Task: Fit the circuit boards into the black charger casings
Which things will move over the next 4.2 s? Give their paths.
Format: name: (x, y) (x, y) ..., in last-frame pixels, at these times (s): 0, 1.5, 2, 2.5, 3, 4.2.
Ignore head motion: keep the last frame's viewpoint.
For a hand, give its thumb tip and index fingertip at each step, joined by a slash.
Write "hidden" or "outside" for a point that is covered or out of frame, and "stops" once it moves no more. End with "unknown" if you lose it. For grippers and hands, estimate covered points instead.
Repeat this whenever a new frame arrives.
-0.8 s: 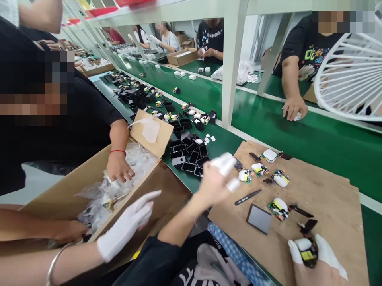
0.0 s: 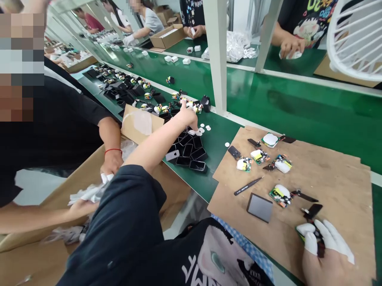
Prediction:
black charger casing with board inside: hidden hidden hidden (271, 267) (271, 223) (169, 224)
green circuit board with white pad: (281, 195) (281, 195) (281, 195) (281, 195) (281, 195) (260, 169)
right hand: (309, 232)/(313, 220) (313, 237)/(312, 222) (313, 266)/(327, 251) outside (274, 225)/(257, 211) (255, 191)/(250, 179)

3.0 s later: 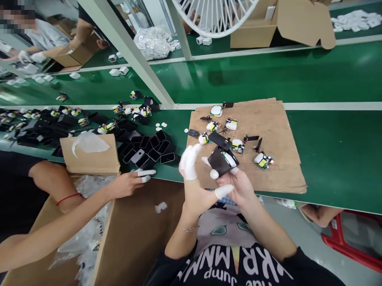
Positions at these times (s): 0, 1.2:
black charger casing with board inside: (222, 161) (148, 209)
green circuit board with white pad: (238, 146) (209, 132)
left hand: (231, 181)/(197, 147) (172, 205)/(148, 196)
right hand: (223, 160)/(212, 160) (205, 147)/(197, 140)

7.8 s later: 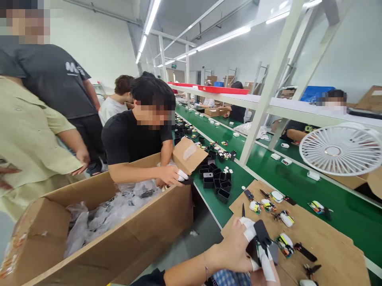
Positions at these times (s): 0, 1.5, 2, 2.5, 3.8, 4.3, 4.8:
black charger casing with board inside: (260, 245) hidden hidden (297, 195) (320, 199) (329, 207) (324, 200)
circuit board with black plug plate: (318, 208) (364, 237) (364, 229) (326, 235) stops

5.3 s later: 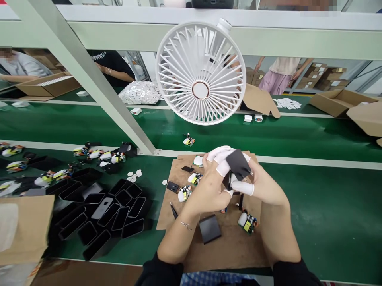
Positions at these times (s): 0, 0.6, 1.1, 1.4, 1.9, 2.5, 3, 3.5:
black charger casing with board inside: (237, 168) (223, 159) (220, 141) (202, 136) (227, 162) stops
circuit board with black plug plate: (189, 141) (189, 141) (189, 141) (189, 141) (236, 134) hidden hidden hidden
left hand: (227, 184)/(242, 157) (229, 177)/(224, 146) (207, 149)/(201, 134) (195, 138)/(191, 135) (228, 145)/(227, 140) (237, 136)/(231, 127) (211, 203)/(186, 176) (145, 236)/(143, 231)
right hand: (229, 183)/(226, 151) (229, 170)/(223, 143) (236, 149)/(236, 140) (254, 144)/(249, 141) (270, 143)/(261, 139) (244, 166)/(237, 162) (222, 183)/(212, 152) (271, 151)/(257, 151)

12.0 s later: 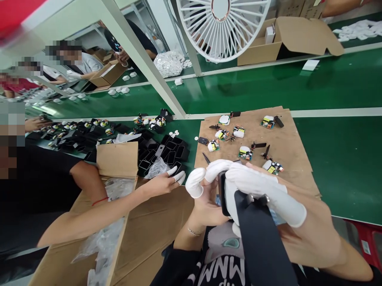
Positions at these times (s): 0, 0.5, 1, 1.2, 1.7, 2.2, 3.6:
circuit board with black plug plate: hidden hidden (229, 181) (232, 182) (210, 200) (179, 180) (177, 162)
black charger casing: hidden hidden (220, 183) (225, 185) (218, 207) (190, 181) (191, 164)
brown cardboard sheet: (257, 151) (257, 151) (257, 151) (257, 151) (257, 151) (248, 155) (271, 153)

